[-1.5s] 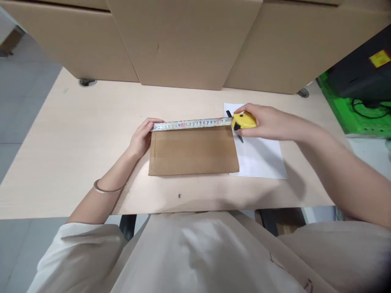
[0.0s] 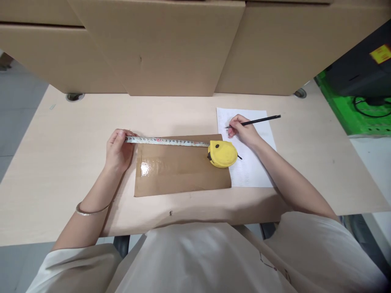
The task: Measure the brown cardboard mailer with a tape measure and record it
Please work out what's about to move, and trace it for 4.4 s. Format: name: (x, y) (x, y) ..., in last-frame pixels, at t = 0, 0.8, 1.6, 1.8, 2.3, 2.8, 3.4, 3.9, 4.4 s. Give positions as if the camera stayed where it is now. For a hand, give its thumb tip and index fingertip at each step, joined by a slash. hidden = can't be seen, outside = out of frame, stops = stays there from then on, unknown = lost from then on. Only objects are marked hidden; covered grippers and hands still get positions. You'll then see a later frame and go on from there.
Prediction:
yellow tape measure: (222, 154) (219, 155) (220, 154) (220, 154) (220, 154) (219, 153) (217, 152) (234, 145) (230, 128)
black pen: (254, 121) (248, 126) (249, 125) (249, 125) (249, 124) (235, 117) (229, 138) stops
left hand: (124, 131)/(128, 138) (116, 127)/(120, 140) (117, 126)/(122, 138) (116, 126)/(122, 138) (117, 126)/(123, 138) (117, 127)/(124, 136) (95, 121)/(123, 129) (140, 148)/(147, 146) unknown
right hand: (223, 124)/(232, 126) (220, 134)/(231, 136) (221, 135)/(231, 136) (223, 134)/(234, 135) (222, 135)/(233, 135) (228, 134)/(238, 139) (209, 163)/(214, 139) (227, 138)/(227, 148) unknown

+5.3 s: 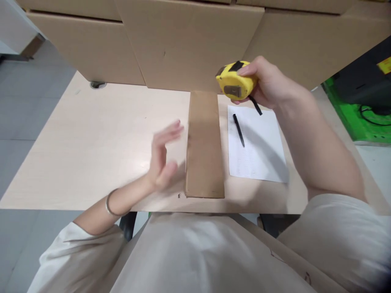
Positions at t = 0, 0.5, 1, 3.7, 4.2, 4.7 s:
brown cardboard mailer: (205, 142) (205, 146) (205, 147) (203, 164) stops
yellow tape measure: (236, 81) (202, 84) (237, 88) (188, 120) (203, 121) (245, 123)
left hand: (172, 159)/(182, 134) (201, 102)/(197, 93) (200, 101)/(199, 87) unknown
right hand: (229, 67)/(226, 83) (176, 75)/(197, 96) (211, 83)/(233, 98) (175, 116)/(188, 119) (187, 118)/(203, 120) (231, 118)/(245, 125)

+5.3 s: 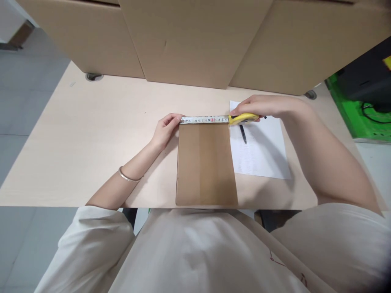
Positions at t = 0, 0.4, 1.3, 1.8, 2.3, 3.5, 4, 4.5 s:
brown cardboard mailer: (206, 161) (206, 161) (199, 155) (200, 147) (202, 150) stops
yellow tape measure: (244, 118) (196, 116) (241, 119) (273, 153) (200, 127) (240, 126) (260, 132) (259, 123)
left hand: (183, 115)/(184, 119) (181, 114)/(183, 118) (151, 173)/(157, 168) (167, 131)/(164, 122) (151, 112)/(173, 122) (167, 119)/(170, 125) (171, 119)/(168, 125) (171, 119)/(170, 124)
right hand: (225, 115)/(244, 118) (184, 116)/(203, 118) (230, 105)/(237, 121) (262, 133)/(258, 158) (184, 114)/(197, 130) (221, 118)/(236, 131) unknown

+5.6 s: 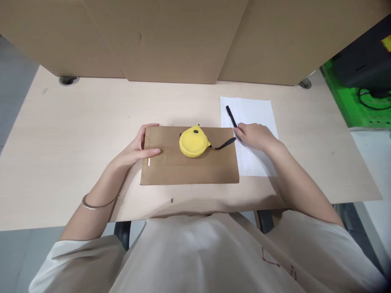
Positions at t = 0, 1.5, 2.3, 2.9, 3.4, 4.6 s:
brown cardboard mailer: (190, 155) (190, 164) (190, 164) stops
black pen: (233, 121) (252, 120) (255, 122) (256, 122) (256, 121) (239, 123)
left hand: (162, 151)/(158, 126) (158, 164)/(159, 137) (159, 163)/(158, 137) (160, 162)/(158, 137) (160, 162)/(158, 137) (164, 156)/(158, 138)
right hand: (234, 129)/(243, 135) (222, 128)/(233, 129) (224, 129)/(234, 129) (226, 130)/(235, 130) (225, 131)/(235, 129) (178, 167)/(197, 145)

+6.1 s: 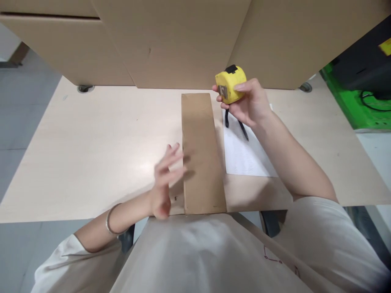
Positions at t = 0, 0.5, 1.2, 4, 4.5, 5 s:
brown cardboard mailer: (202, 151) (203, 154) (205, 156) (196, 158) stops
yellow tape measure: (231, 84) (192, 87) (207, 87) (184, 114) (191, 114) (236, 117)
left hand: (166, 209)/(191, 168) (189, 110)/(187, 87) (189, 88)/(192, 97) (179, 130)/(176, 118) (174, 115)/(177, 119) (176, 115)/(178, 118)
right hand: (225, 76)/(220, 84) (166, 76)/(179, 90) (184, 77)/(196, 92) (165, 112)/(179, 115) (170, 111)/(185, 117) unknown

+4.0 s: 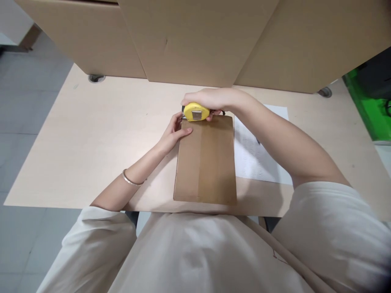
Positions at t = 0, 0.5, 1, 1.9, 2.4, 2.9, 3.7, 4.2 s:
yellow tape measure: (196, 112) (202, 112) (251, 118) (205, 112) (233, 102) (264, 134) (177, 128) (188, 129)
left hand: (190, 127)/(187, 115) (186, 112)/(188, 117) (188, 112)/(189, 115) (187, 111)/(188, 115) (174, 209)/(170, 154) unknown

